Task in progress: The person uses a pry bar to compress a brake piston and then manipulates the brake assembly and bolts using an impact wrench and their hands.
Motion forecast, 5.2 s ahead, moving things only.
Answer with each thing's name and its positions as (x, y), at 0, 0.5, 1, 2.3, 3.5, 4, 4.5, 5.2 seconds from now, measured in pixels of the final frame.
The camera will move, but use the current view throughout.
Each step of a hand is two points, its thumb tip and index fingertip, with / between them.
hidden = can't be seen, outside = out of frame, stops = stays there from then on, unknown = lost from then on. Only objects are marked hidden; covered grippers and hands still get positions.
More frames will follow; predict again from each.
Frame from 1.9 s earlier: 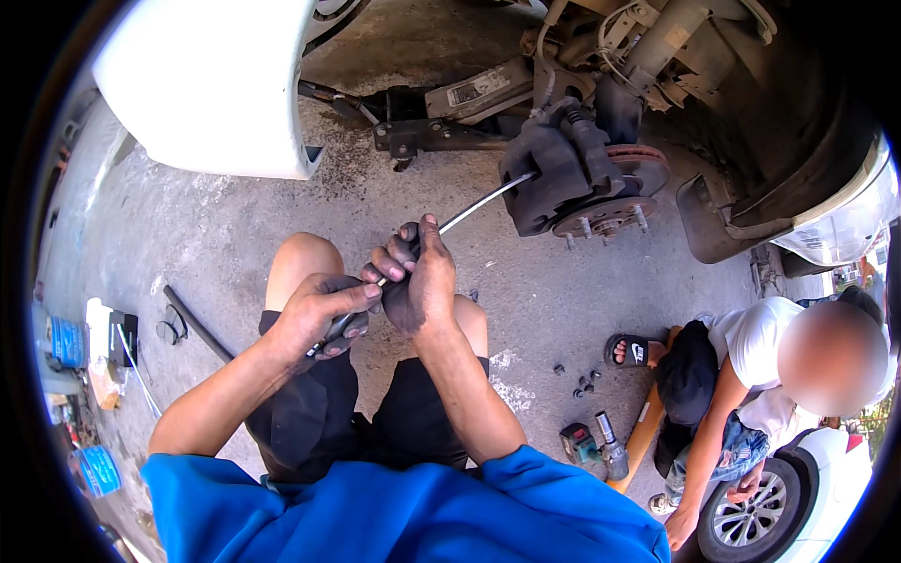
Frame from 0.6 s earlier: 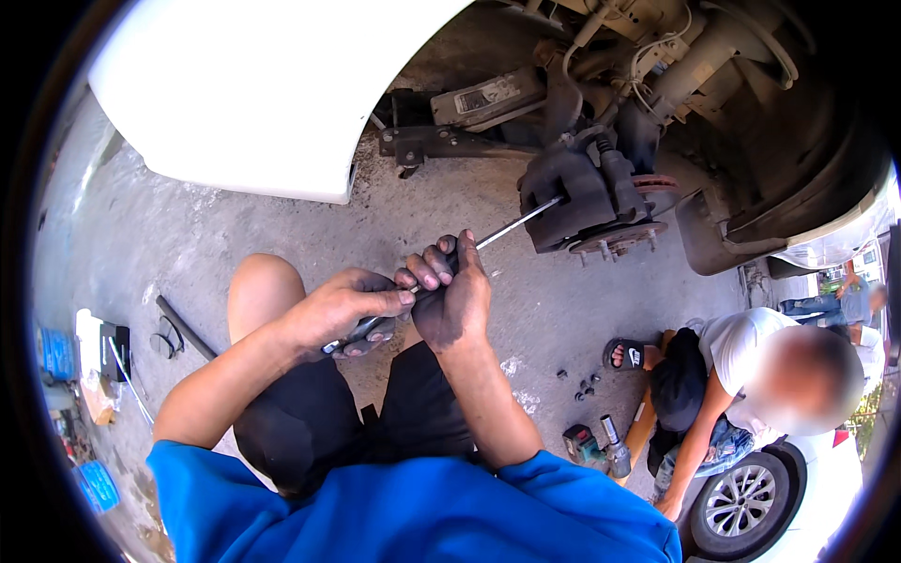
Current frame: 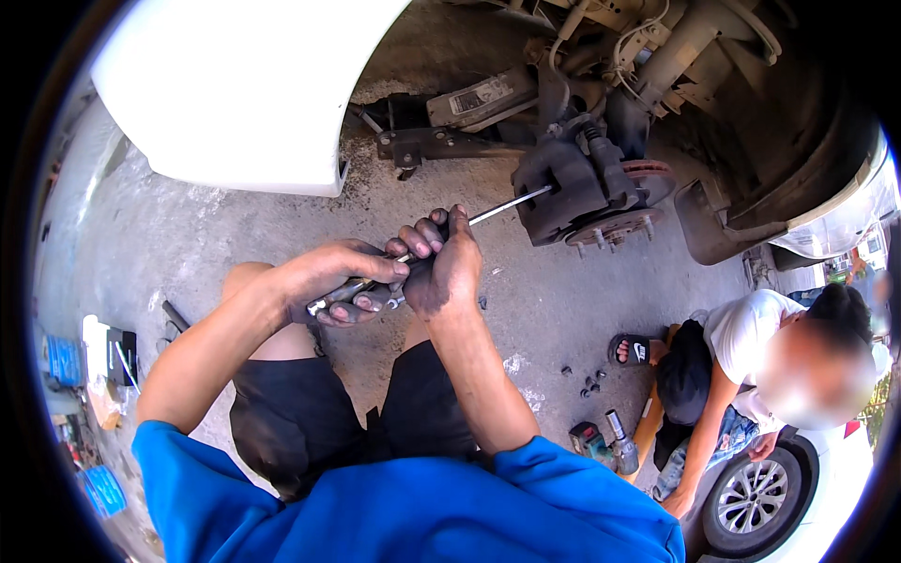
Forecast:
long screwdriver-style pry bar with black handle: (446, 232) (455, 249) (458, 253) (463, 261) (466, 268) (465, 264) (464, 264) (411, 246)
left hand: (405, 262)/(380, 290) (427, 291)/(398, 318) (431, 296)/(409, 325) (439, 302)/(416, 333) (441, 307)/(426, 331) (441, 306)/(423, 332) (442, 309)/(420, 339) (357, 293)/(343, 311)
right hand: (462, 209)/(440, 220) (465, 218)/(446, 234) (467, 221)/(449, 238) (468, 226)/(455, 244) unknown

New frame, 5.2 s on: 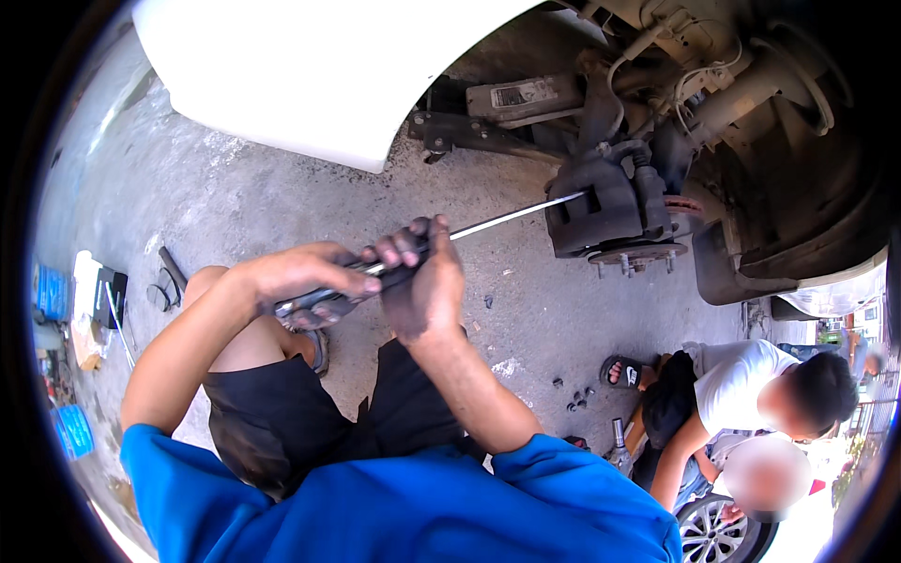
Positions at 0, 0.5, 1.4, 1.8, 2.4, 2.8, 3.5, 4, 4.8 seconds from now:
long screwdriver-style pry bar with black handle: (443, 241) (432, 260) (473, 272) (476, 276) (478, 282) (478, 282) (476, 284) (474, 282) (479, 276)
left hand: (378, 283)/(359, 298) (375, 296)/(349, 312) (442, 312)/(425, 327) (450, 317)/(435, 336) (452, 323)/(438, 342) (452, 323)/(439, 345) (455, 321)/(444, 342) (452, 319)/(442, 339) (447, 320)/(434, 337)
right hand: (445, 218)/(419, 232) (432, 237)/(411, 250) (476, 246)/(461, 259) (478, 253)/(466, 264) stops

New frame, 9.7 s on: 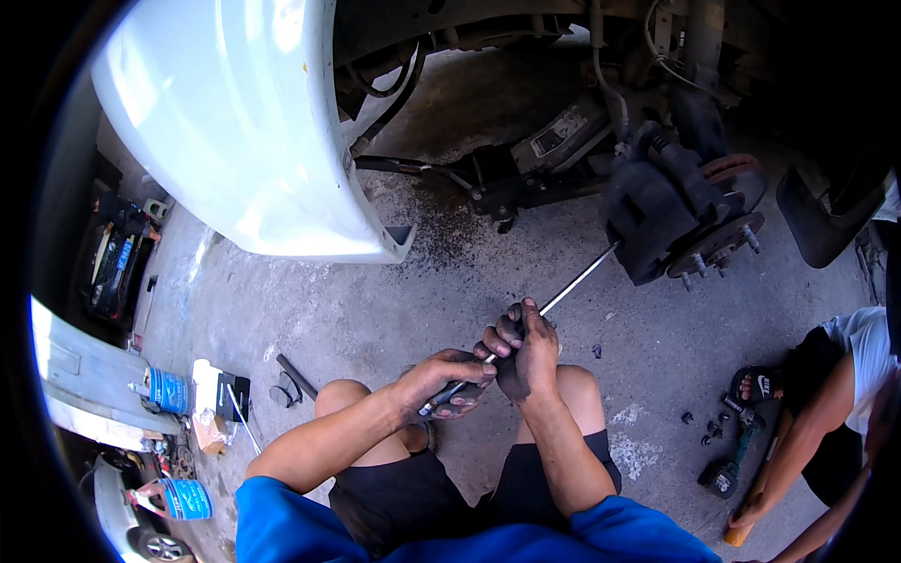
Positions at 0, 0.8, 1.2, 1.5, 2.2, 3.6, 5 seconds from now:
long screwdriver-style pry bar with black handle: (531, 320) (530, 319) (527, 319) (529, 320) (522, 311) (524, 312) (525, 290)
left hand: (490, 365)/(479, 385) (492, 365)/(478, 385) (490, 365)/(476, 384) (491, 367)/(479, 384) (482, 355)/(468, 362) (488, 358)/(471, 370) (476, 342)/(455, 367)
right hand: (532, 298)/(516, 317) (532, 298)/(516, 315) (529, 298)/(515, 316) (529, 299)/(515, 316) (527, 287)/(509, 304) (526, 291)/(511, 308) (529, 261)/(507, 280)

